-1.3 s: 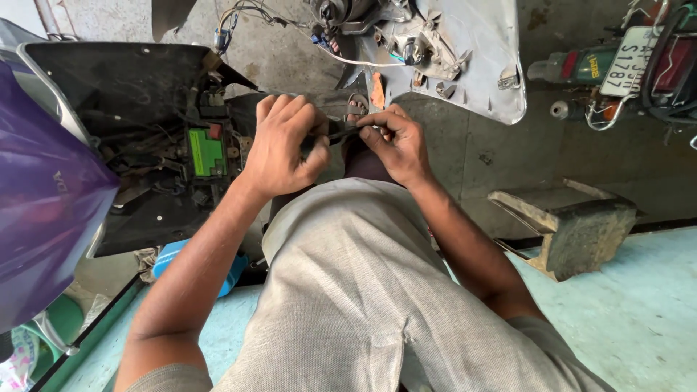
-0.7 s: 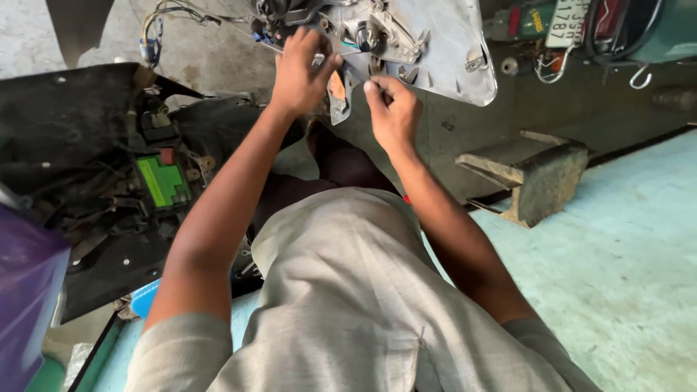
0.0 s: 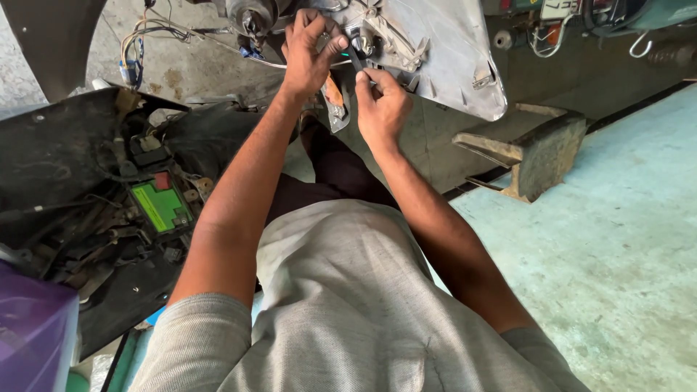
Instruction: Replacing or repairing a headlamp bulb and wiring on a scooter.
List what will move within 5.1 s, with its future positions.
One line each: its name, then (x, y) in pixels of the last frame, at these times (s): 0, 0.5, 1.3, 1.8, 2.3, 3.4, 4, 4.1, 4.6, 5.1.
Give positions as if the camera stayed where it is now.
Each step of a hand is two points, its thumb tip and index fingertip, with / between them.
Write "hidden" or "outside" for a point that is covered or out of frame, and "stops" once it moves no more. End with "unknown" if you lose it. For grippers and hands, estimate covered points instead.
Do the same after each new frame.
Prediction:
black electrical tape strip: (355, 58) (357, 62) (356, 64) (369, 74) hidden hidden hidden hidden hidden hidden
grey scooter headlamp panel: (408, 46) (408, 46) (408, 46) (408, 46) (405, 50) (398, 62) (394, 62) (393, 64) (393, 55) (389, 59)
left hand: (350, 41)/(336, 38) (353, 42)/(331, 31) (344, 69)/(346, 40) (363, 70)/(368, 59) (370, 73)/(365, 63) (358, 66)/(356, 65) (358, 65)/(357, 65) (356, 62)/(357, 57) (360, 57)/(340, 30) (353, 47)/(330, 36)
right hand: (361, 73)/(365, 72) (360, 77)/(365, 76) (366, 81)/(369, 79) (371, 81)/(375, 75) (389, 118)/(399, 99) (404, 86)/(411, 77) stops

